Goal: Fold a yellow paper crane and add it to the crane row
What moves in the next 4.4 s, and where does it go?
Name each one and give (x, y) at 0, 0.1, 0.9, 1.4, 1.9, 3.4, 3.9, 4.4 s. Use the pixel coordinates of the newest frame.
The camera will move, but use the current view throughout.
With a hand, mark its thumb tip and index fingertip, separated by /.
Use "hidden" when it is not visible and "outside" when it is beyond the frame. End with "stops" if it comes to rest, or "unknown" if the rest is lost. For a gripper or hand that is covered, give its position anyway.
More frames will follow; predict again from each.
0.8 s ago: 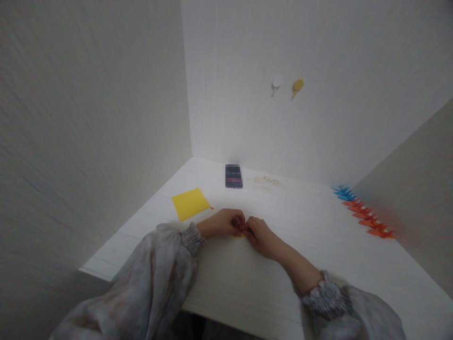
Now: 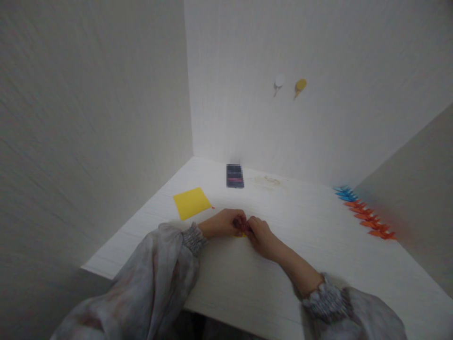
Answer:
right hand: (247, 230)/(246, 231) (247, 230)/(246, 230) (247, 232)/(248, 229) (253, 233)/(252, 232) (247, 230)/(253, 229) (244, 184)/(245, 173) (243, 185)/(246, 173) (253, 226)/(248, 221)

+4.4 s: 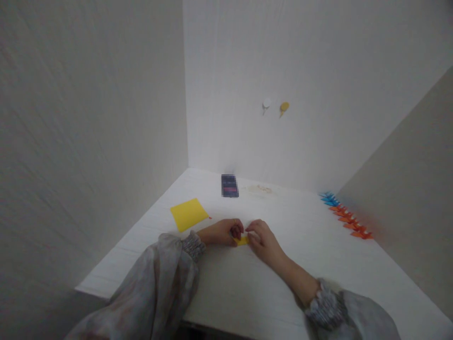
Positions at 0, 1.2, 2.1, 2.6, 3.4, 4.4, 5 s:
partly folded yellow paper crane: (242, 241) (242, 239) (250, 229) (252, 229) (253, 233) (252, 235) (251, 236)
left hand: (236, 247)/(243, 234) (242, 238)/(242, 235) (250, 233)/(248, 228) (250, 234)/(250, 230) (250, 230)/(249, 232) (253, 237)/(249, 235) (254, 236)/(249, 235)
right hand: (250, 233)/(245, 229) (249, 242)/(245, 238) (253, 236)/(256, 221) (254, 235)/(252, 229) stops

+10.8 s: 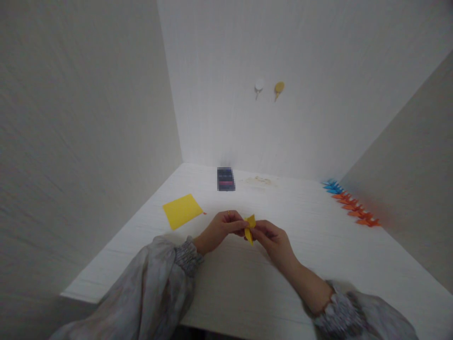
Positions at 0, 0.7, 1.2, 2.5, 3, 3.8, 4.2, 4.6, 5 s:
left hand: (247, 223)/(244, 226) (247, 229)/(246, 224) (249, 233)/(246, 227) (250, 229)/(242, 224) (251, 231)/(242, 221) (250, 228)/(242, 218) (249, 228)/(244, 234) (250, 228)/(242, 218) (247, 224)/(239, 216)
right hand: (252, 230)/(249, 228) (253, 228)/(253, 228) (255, 230)/(251, 230) (251, 229)/(254, 226) (251, 230)/(258, 223) (252, 226)/(254, 220) (251, 227)/(254, 224) (251, 227)/(253, 221) (247, 230)/(245, 231)

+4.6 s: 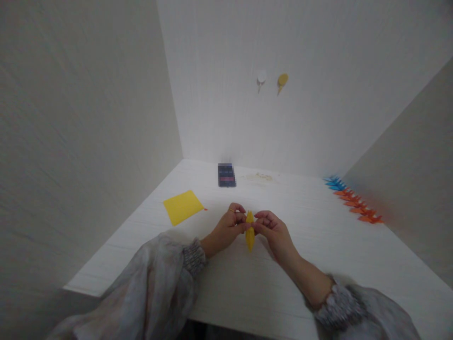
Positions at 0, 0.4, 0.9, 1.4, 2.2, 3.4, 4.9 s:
partly folded yellow paper crane: (250, 230) (248, 228) (247, 233) (248, 233) (249, 229) (250, 223) (253, 220)
left hand: (252, 224)/(245, 215) (250, 220)/(241, 212) (250, 219)/(247, 225) (245, 213)/(245, 225) (250, 219)/(247, 223) (247, 217)/(246, 223) (256, 226)/(255, 227)
right hand: (254, 223)/(256, 217) (250, 226)/(248, 227) (247, 230)/(250, 232) (248, 231)/(250, 232) (249, 229)/(250, 228) (256, 235)/(248, 218) (257, 228)/(257, 229)

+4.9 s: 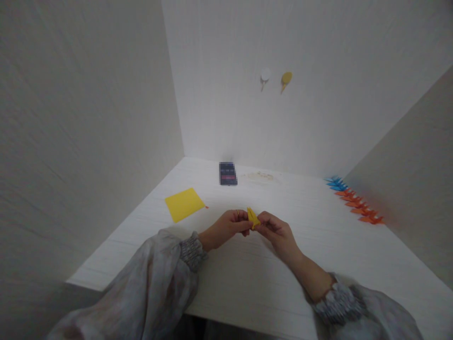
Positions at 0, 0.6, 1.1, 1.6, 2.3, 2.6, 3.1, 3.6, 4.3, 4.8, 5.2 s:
left hand: (256, 224)/(255, 226) (254, 224)/(254, 224) (253, 225)/(253, 224) (254, 226)/(253, 225) (253, 221)/(247, 224) (253, 223)/(248, 226) (253, 225)/(248, 226) (253, 224)/(251, 224) (252, 222)/(249, 218) (252, 223)/(250, 218) (253, 226)/(246, 222)
right hand: (257, 226)/(257, 228) (257, 223)/(261, 222) (257, 222)/(258, 224) (256, 222)/(259, 225) (254, 222)/(252, 226) (254, 224)/(254, 230) (254, 223)/(255, 231) (257, 220)/(257, 220) (257, 219)/(256, 218) (257, 221)/(257, 219) (257, 222)/(258, 223)

